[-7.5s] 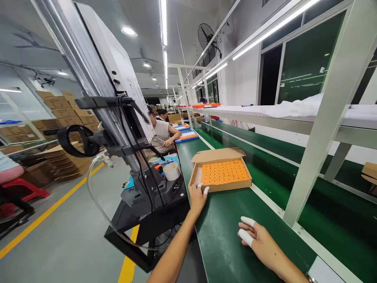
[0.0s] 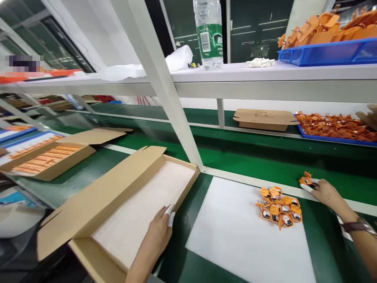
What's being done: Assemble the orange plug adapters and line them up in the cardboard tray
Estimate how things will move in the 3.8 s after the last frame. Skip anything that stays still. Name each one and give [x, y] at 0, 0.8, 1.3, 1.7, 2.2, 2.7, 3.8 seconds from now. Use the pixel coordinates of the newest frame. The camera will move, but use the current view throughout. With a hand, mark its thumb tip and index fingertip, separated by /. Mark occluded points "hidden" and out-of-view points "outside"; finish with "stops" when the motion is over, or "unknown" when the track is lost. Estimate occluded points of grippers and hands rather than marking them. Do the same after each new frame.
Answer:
orange plug adapter: [306, 181] [256, 222] [252, 226] [253, 222] [253, 227] [247, 237] [249, 234]
left hand: [165, 222]/[172, 217] [258, 222]/[262, 218] [255, 235]/[254, 217] [252, 227]/[252, 215] [250, 228]/[252, 219] [246, 241]/[248, 226] [245, 241]/[249, 233]
right hand: [304, 184]/[307, 186] [259, 236]/[256, 220] [259, 235]/[257, 224] [263, 236]/[258, 225] [260, 239]/[256, 227] [252, 247]/[246, 232] [250, 246]/[247, 235]

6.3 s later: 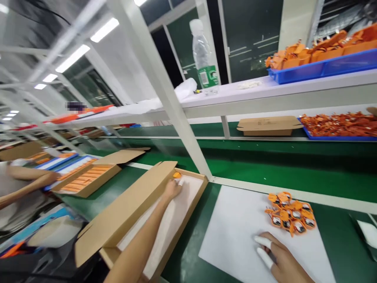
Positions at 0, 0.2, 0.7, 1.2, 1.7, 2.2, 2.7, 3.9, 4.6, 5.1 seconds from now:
orange plug adapter: hidden hidden [271, 215] [253, 213] [256, 231] [255, 228] [254, 228] [252, 231] [252, 232] [253, 226]
left hand: [183, 177]/[181, 177] [193, 180]/[192, 176] [275, 228]/[267, 203] [260, 225]/[250, 194] [254, 228]/[263, 234] [259, 233]/[262, 233] [257, 226]/[258, 222] [254, 239]/[254, 227] [254, 241]/[255, 229] [251, 234]/[251, 219]
right hand: [269, 256]/[254, 241] [262, 255]/[255, 251] [259, 267]/[255, 266] [266, 262]/[263, 263] [264, 225]/[259, 213] [263, 235]/[256, 223] [263, 237]/[255, 224] [257, 239]/[251, 225] [256, 238]/[252, 220] [258, 232]/[258, 216]

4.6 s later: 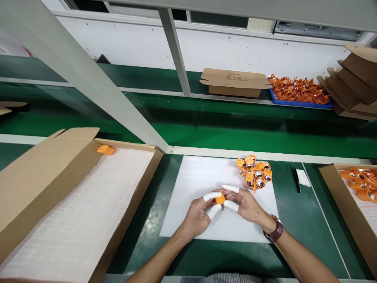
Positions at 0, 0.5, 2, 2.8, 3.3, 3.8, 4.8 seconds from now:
left hand: [222, 207]/[222, 195] [219, 202]/[219, 188] [221, 203]/[222, 192] [219, 200]/[221, 190] [221, 201]/[221, 192] [219, 198]/[219, 188] [219, 201]/[219, 185]
right hand: [224, 204]/[220, 188] [226, 198]/[226, 182] [224, 203]/[220, 191] [225, 199]/[223, 185] stops

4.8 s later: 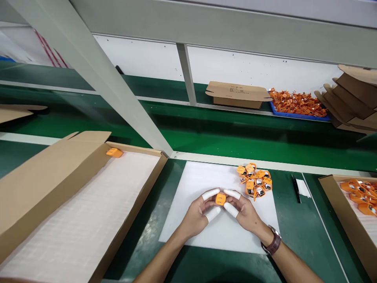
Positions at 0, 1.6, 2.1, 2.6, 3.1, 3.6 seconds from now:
orange plug adapter: [220, 199] [122, 154] stops
orange plug adapter: hidden hidden hidden hidden [243, 173] [228, 169]
left hand: [220, 208]/[220, 191] [123, 157]/[117, 155] [133, 160]/[127, 156] [124, 158]/[121, 157] [228, 182]/[231, 171] [232, 175]/[229, 161]
right hand: [226, 206]/[224, 191] [225, 205]/[220, 197] [225, 205]/[220, 198] [223, 210]/[217, 203] [216, 240]/[212, 235] [218, 235]/[215, 232]

